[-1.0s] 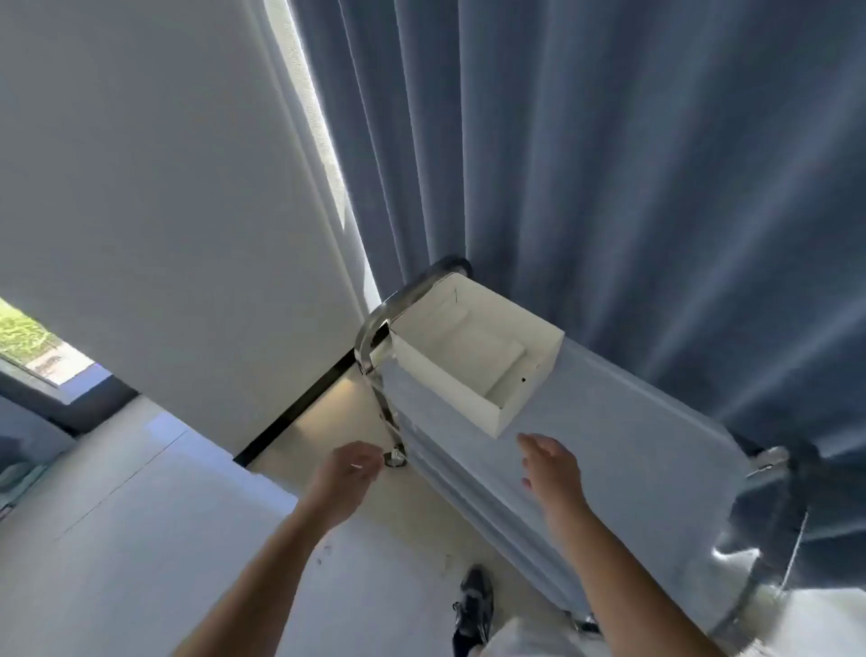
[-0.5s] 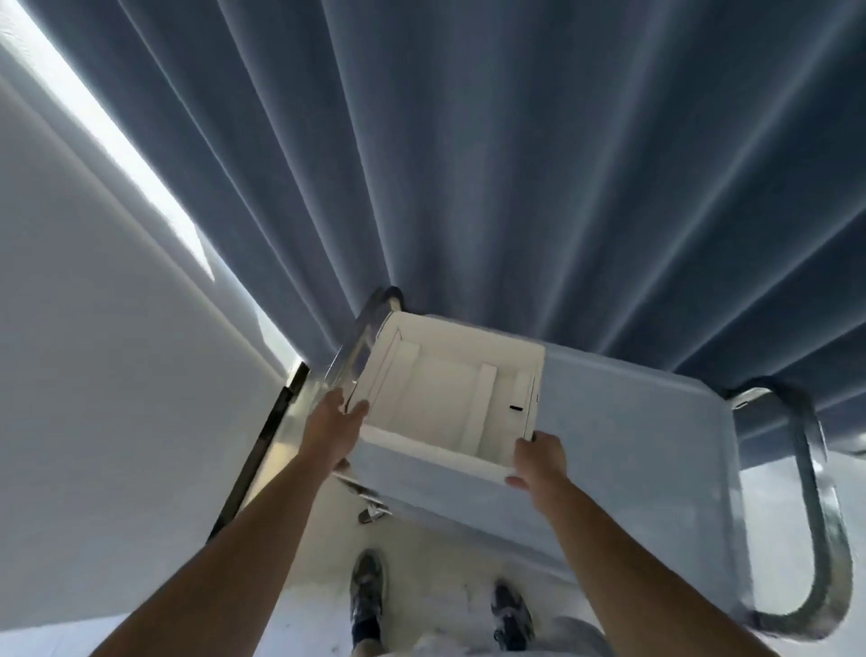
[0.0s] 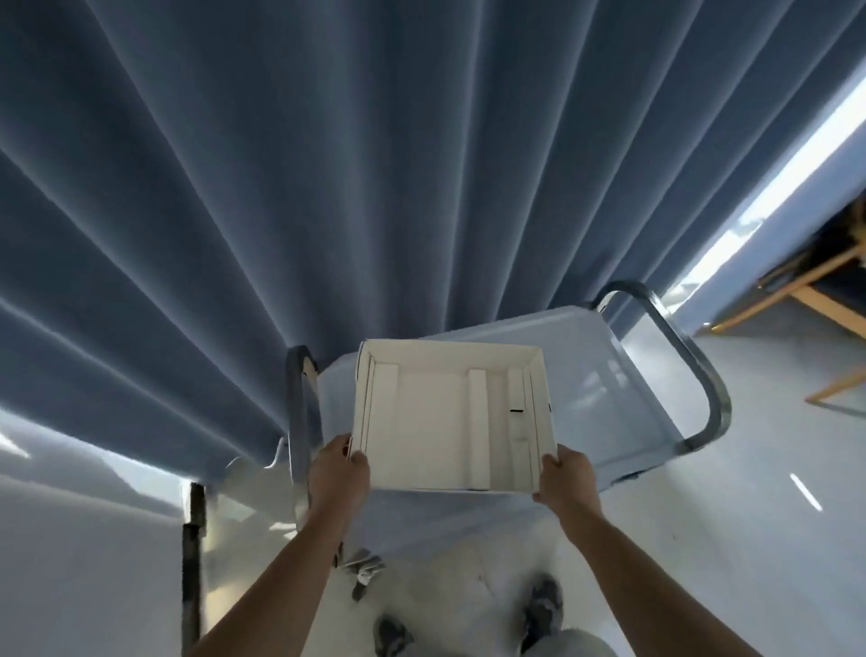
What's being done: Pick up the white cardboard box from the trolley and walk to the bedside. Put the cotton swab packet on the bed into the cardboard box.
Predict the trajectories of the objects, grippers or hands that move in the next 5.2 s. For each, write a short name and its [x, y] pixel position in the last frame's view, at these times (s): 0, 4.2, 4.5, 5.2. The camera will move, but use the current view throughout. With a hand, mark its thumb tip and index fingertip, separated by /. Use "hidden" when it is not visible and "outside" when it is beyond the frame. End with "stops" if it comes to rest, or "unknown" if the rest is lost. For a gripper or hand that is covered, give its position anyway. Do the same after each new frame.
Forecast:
white cardboard box: [453, 416] hidden outside outside

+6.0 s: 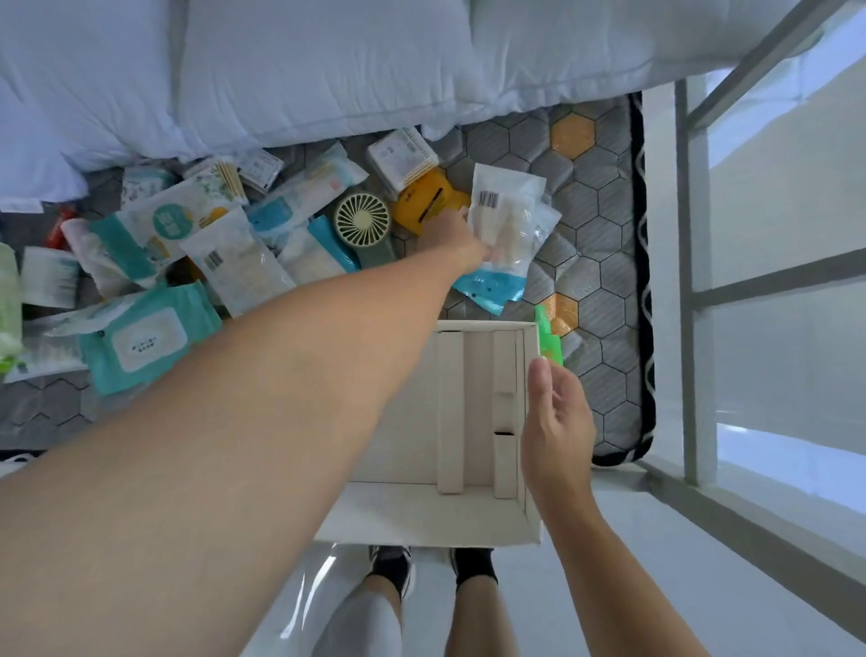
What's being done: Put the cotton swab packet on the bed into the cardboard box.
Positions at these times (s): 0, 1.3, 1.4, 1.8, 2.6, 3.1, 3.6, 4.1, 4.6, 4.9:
white cardboard box: [440, 433] [394, 434] stops
blue-topped cotton swab packet: [501, 233] [321, 305] [315, 333] [325, 408] [379, 386] [361, 358] [367, 355] [377, 404] stops
teal-topped cotton swab packet: [544, 228] [444, 265] [415, 265] [412, 377] [433, 396] [403, 381] [408, 378] [411, 408] stops
blue-topped cotton swab packet: [241, 264] [241, 264] [241, 264] [241, 264] [241, 264] [241, 264] [241, 264] [241, 264] [267, 265] [267, 262]
left hand: [507, 250]/[478, 238] [288, 296]/[304, 275] [266, 313]/[299, 307] [310, 419]/[313, 383] [363, 460]/[361, 397] [355, 454]/[360, 385] [357, 463]/[361, 404] [208, 316]/[216, 321] [235, 289]/[238, 288] [244, 271]/[240, 282]
right hand: [541, 358]/[531, 362] [455, 281]/[416, 259] [456, 270]/[406, 282] [390, 412]/[423, 368] [429, 413]/[434, 403] [395, 445]/[393, 398] [373, 465]/[380, 404] [288, 375]/[294, 381] [282, 262]/[281, 269] [291, 273]/[304, 248]

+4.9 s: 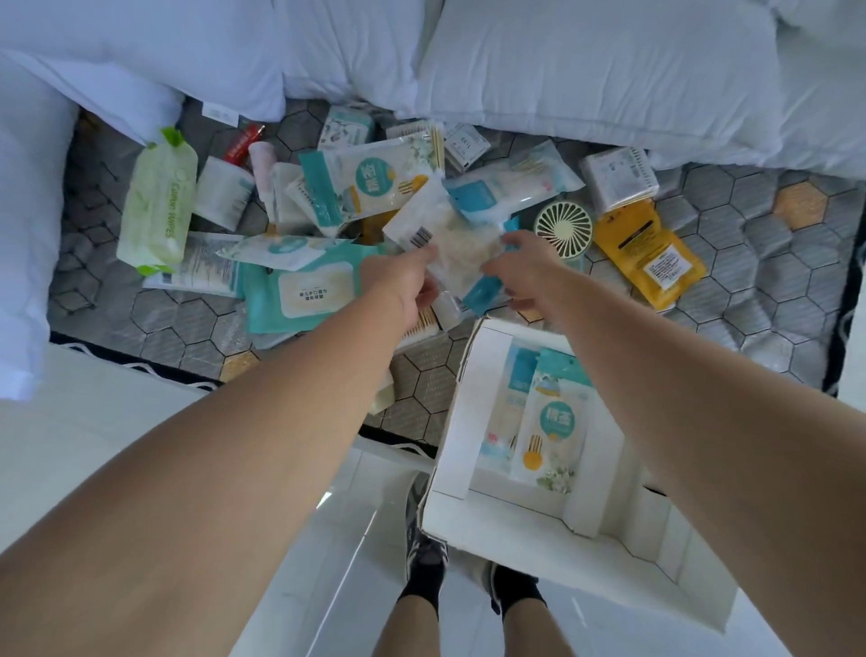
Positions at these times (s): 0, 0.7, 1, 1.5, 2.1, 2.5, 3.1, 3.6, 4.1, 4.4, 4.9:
blue-topped cotton swab packet: [453, 244] [427, 283] [412, 276] [393, 285] [396, 272] [457, 251] [477, 315] [451, 394] [538, 452] [554, 431] [537, 408]
blue-topped cotton swab packet: [505, 258] [494, 245] [490, 240] [481, 252] [501, 190] [508, 240] [596, 345] [543, 427] hidden hidden hidden
left hand: [436, 248]/[423, 256] [382, 249]/[403, 277] [406, 287]/[380, 267] [394, 296]/[395, 270] [395, 270]/[400, 255] [468, 236]/[480, 228] [514, 320]/[504, 287] [460, 421]/[463, 376] [531, 460]/[546, 438] [558, 462]/[533, 381] [553, 483]/[543, 404]
right hand: [488, 264]/[497, 240] [466, 233]/[463, 274] [450, 267]/[459, 283] [482, 286]/[486, 288] [486, 206]/[501, 201] [503, 207]/[482, 205] [584, 365]/[566, 356] [549, 445]/[551, 430] [598, 459]/[557, 456] [572, 449]/[579, 447] [569, 463]/[569, 453]

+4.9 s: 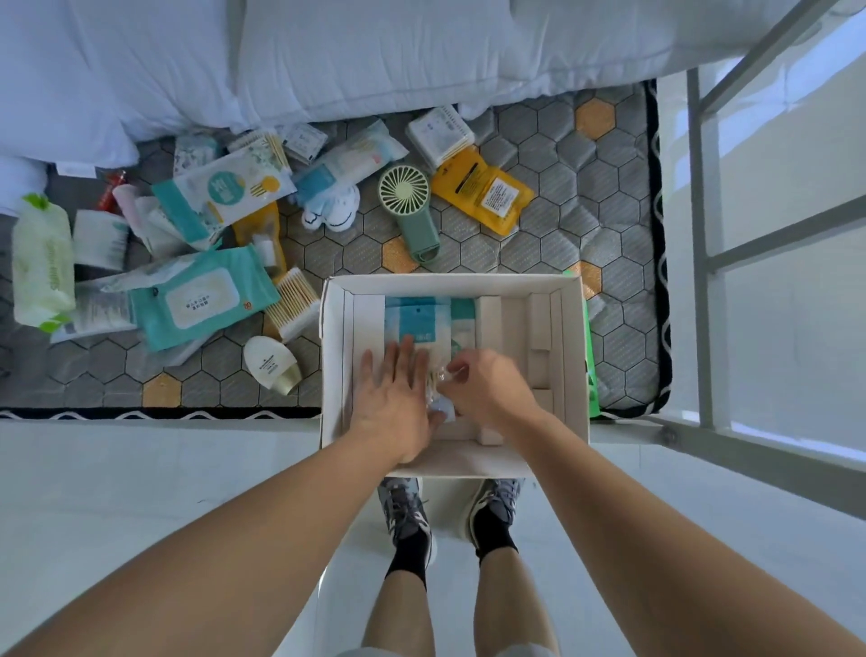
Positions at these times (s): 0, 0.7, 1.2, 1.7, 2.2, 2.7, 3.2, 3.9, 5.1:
yellow charger packet: [482, 191] [463, 178] [515, 201] [500, 212] [493, 212] [473, 206] stops
clear box of cotton swabs: [440, 135] [440, 135] [440, 135] [456, 131] [460, 138] [426, 147] [364, 224] [379, 222] [370, 240]
teal-topped cotton swab packet: [225, 188] [225, 188] [225, 188] [225, 188] [225, 188] [225, 188] [225, 188] [225, 188] [234, 215]
left hand: [443, 403]/[421, 340] [362, 204]/[356, 207] [441, 165]/[432, 149] [465, 175]/[436, 124] [459, 171]/[439, 113] [401, 116]/[428, 150] [365, 222]/[350, 226] [306, 226]/[303, 226] [247, 214]/[237, 208]
right hand: [445, 379]/[447, 373] [475, 226]/[477, 184] [502, 210]/[511, 213] [505, 209]/[500, 217] [496, 214]/[500, 216] [471, 166]/[487, 138] [364, 240]/[376, 186] [366, 223]/[376, 221] [362, 185]/[357, 165]

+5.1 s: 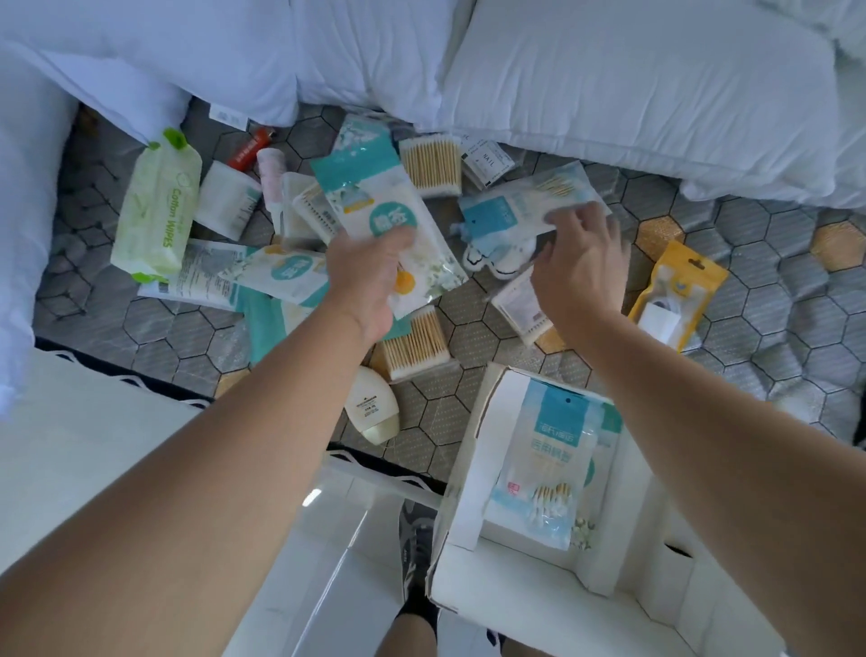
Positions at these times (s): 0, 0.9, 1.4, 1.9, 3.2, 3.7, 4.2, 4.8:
teal-topped cotton swab packet: [390, 228] [509, 195] [607, 299] [528, 443] [523, 446] [489, 542] stops
blue-topped cotton swab packet: [530, 207] [688, 175] [720, 352] [593, 504] [587, 486] [566, 558] stops
teal-topped cotton swab packet: [280, 272] [280, 272] [280, 272] [280, 272] [280, 272] [280, 272] [280, 272] [259, 287]
left hand: [414, 238]/[400, 224] [544, 223]/[546, 206] [650, 353]/[650, 323] [531, 502]/[548, 473] [532, 554]/[551, 466] [441, 512]/[453, 498] [248, 324]/[263, 334] [221, 307]/[229, 310]
right hand: [552, 243]/[553, 217] [728, 118]/[631, 183] [737, 320]/[617, 293] [599, 504]/[601, 488] [550, 539]/[564, 476] [577, 535]/[567, 533] [389, 408]/[386, 406] [288, 305]/[319, 267]

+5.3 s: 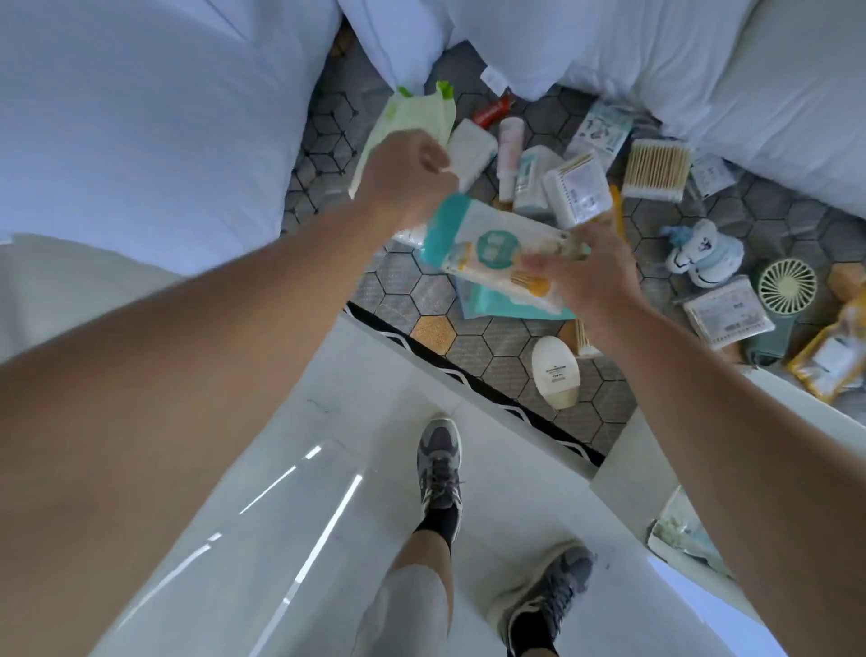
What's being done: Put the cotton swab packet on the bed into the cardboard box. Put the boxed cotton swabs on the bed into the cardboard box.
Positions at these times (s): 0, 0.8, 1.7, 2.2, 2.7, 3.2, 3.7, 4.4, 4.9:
teal-topped cotton swab packet: [498, 252] [540, 262] [588, 235] [690, 274] outside [786, 525] [791, 522] [797, 519] [817, 549]
teal-topped cotton swab packet: [410, 236] [430, 245] [515, 268] [587, 292] [819, 440] [703, 475] [686, 459] [702, 467] [735, 505]
left hand: [449, 184]/[444, 171] [433, 241]/[418, 244] [490, 267]/[506, 242] [571, 300]/[574, 281] [774, 437]/[813, 421] [709, 507]/[709, 458] [680, 508]/[725, 447] [713, 516]/[735, 457] [589, 321]/[569, 313]
right hand: [518, 254]/[557, 230] [534, 297]/[539, 288] [575, 262]/[553, 268] [619, 317]/[620, 297] [865, 493]/[859, 470] [758, 519]/[806, 485] [717, 533]/[760, 469] [741, 520]/[750, 472] outside/[837, 424]

